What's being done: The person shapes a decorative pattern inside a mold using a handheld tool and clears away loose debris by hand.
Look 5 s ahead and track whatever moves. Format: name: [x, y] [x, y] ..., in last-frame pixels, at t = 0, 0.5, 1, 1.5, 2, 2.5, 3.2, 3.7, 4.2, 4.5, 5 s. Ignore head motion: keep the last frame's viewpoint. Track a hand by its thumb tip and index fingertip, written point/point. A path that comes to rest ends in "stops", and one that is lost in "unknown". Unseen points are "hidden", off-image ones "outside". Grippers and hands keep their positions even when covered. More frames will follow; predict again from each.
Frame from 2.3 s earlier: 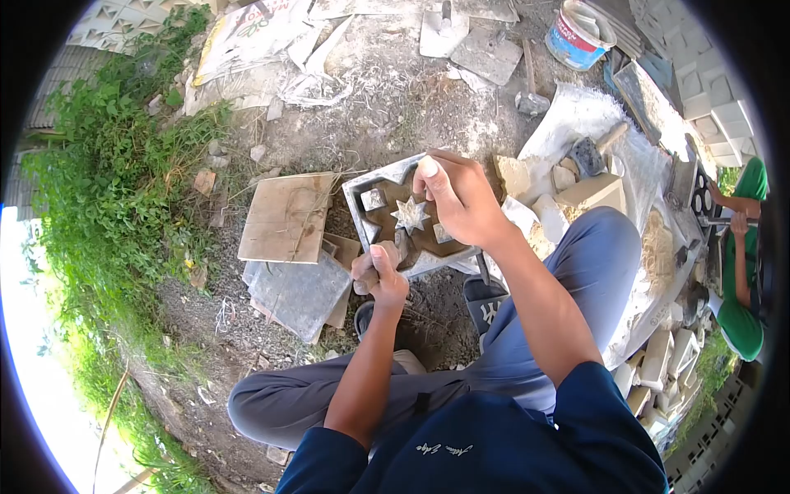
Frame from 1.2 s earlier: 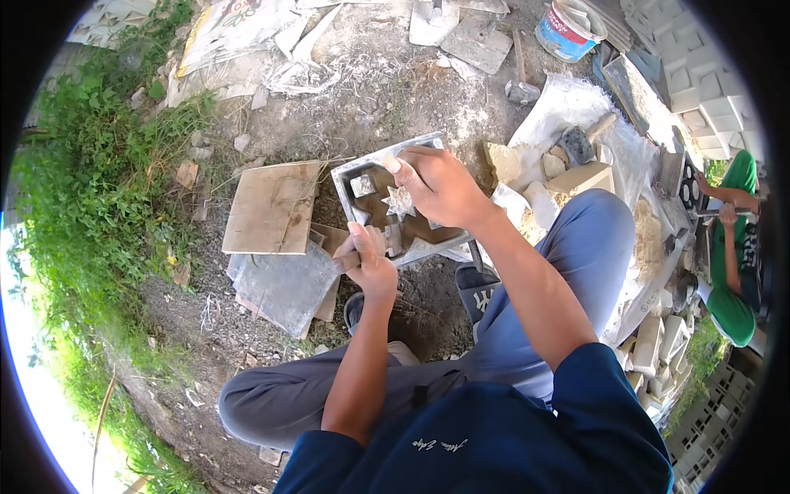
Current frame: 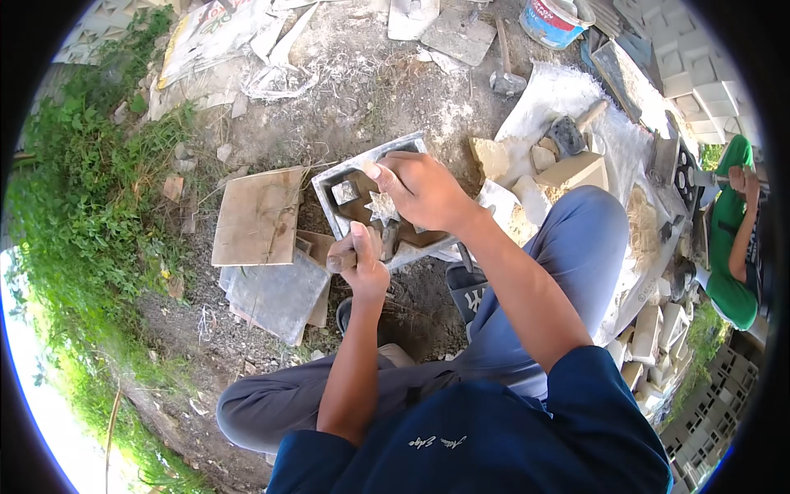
metal tamping tool with block head: [370, 249] [376, 244] [373, 244] [376, 248] [380, 246] [381, 248] [367, 262] [361, 272] [363, 274] [365, 267] [372, 265]
left hand: [357, 222]/[364, 256] [375, 214]/[375, 250] [322, 303]/[367, 256] [337, 294]/[372, 256] [360, 289]/[381, 253] [347, 302]/[377, 260] [331, 294]/[368, 270] [315, 303]/[358, 282] [312, 298]/[360, 281] [310, 280]/[359, 273] [352, 278]/[372, 271]

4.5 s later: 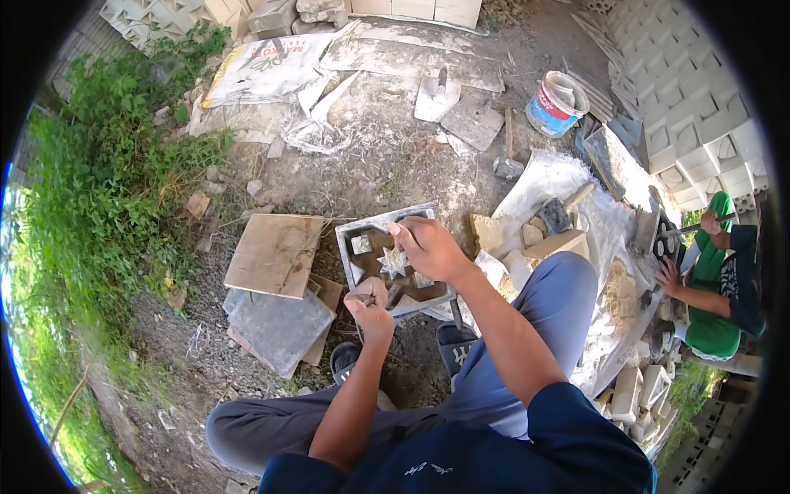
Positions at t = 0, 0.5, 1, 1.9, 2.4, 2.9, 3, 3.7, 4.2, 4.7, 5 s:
metal tamping tool with block head: [381, 298] [387, 298] [381, 302] [368, 295] [429, 263] [402, 245] [400, 247] [407, 251] [412, 256] [419, 252] [421, 247]
left hand: [339, 297]/[373, 305] [373, 301]/[383, 307] [361, 315]/[378, 310] [388, 298]/[382, 280] [390, 301]/[370, 267] unknown
right hand: [393, 228]/[405, 243] [395, 229]/[406, 243] [396, 229]/[406, 242] [349, 317]/[350, 295] [472, 196]/[461, 237] [428, 190]/[448, 233] [429, 193]/[448, 236] [412, 201]/[431, 232] [430, 217]/[442, 246] [444, 212]/[450, 240] [453, 196]/[450, 229]

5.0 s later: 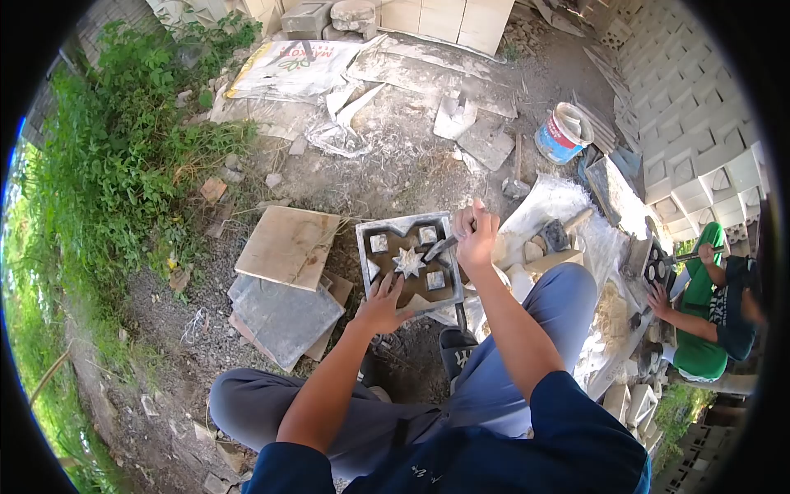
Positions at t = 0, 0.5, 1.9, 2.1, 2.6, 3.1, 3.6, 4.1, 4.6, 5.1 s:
metal tamping tool with block head: [446, 243] [442, 242] [446, 245] [444, 246] [446, 246] [450, 244] [458, 248] [456, 248] [447, 246] [463, 240]
right hand: [478, 200]/[472, 230] [445, 202]/[449, 231] [449, 201]/[449, 227] [444, 205]/[444, 231] [452, 210]/[450, 237] [457, 213]/[457, 243] [455, 221]/[454, 243] [454, 216]/[455, 241] [445, 210]/[449, 235] [500, 213]/[488, 239]

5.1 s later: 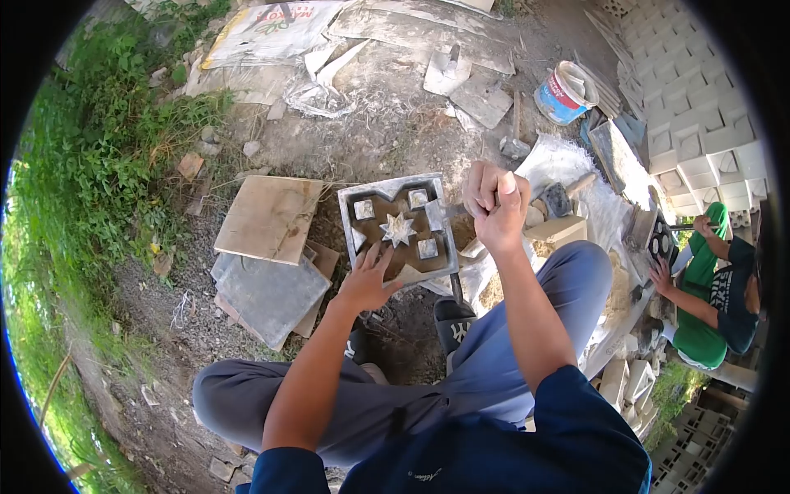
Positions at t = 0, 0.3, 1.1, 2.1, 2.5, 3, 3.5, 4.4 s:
metal tamping tool with block head: [457, 210] [454, 221] [441, 224] [423, 236] [426, 235] [434, 228] [437, 231] [437, 243]
right hand: [503, 179]/[487, 208] [500, 187]/[478, 220] [448, 186]/[446, 204] [450, 204]/[449, 239] [432, 202]/[444, 233] [414, 200]/[418, 213] [412, 207]/[440, 233] [425, 196]/[446, 228]

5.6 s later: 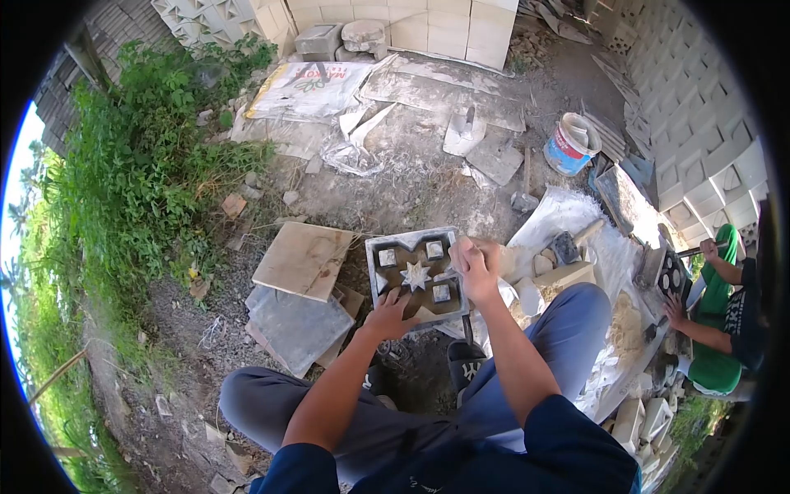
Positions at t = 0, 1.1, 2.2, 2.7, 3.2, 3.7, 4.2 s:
metal tamping tool with block head: [451, 273] [403, 230] [413, 240] stops
right hand: [463, 237]/[468, 268] [421, 194]/[426, 221] [433, 195]/[429, 231] [422, 196]/[432, 220] [401, 195]/[428, 220] [392, 203]/[417, 227] [403, 198]/[423, 225]

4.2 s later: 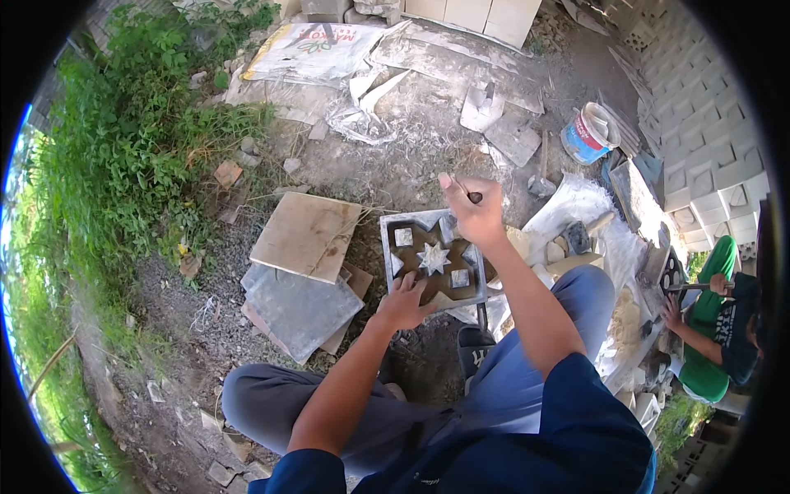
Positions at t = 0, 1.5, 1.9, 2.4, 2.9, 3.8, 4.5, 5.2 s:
metal tamping tool with block head: [453, 222] [470, 226] [486, 239] [475, 239] [477, 251] [477, 243] [475, 245] [482, 248]
left hand: [433, 306]/[422, 278] [435, 307]/[422, 278] [435, 307]/[423, 278] [435, 307]/[423, 277] [434, 308]/[422, 278] [438, 307]/[423, 278] [435, 320]/[427, 292] [433, 323]/[423, 299]
right hand: [443, 178]/[462, 210] [510, 177]/[498, 214] [532, 202]/[511, 232] [485, 206]/[485, 232] [481, 224]/[488, 243] [481, 209]/[496, 235] [477, 198]/[491, 232] [483, 212]/[488, 240]

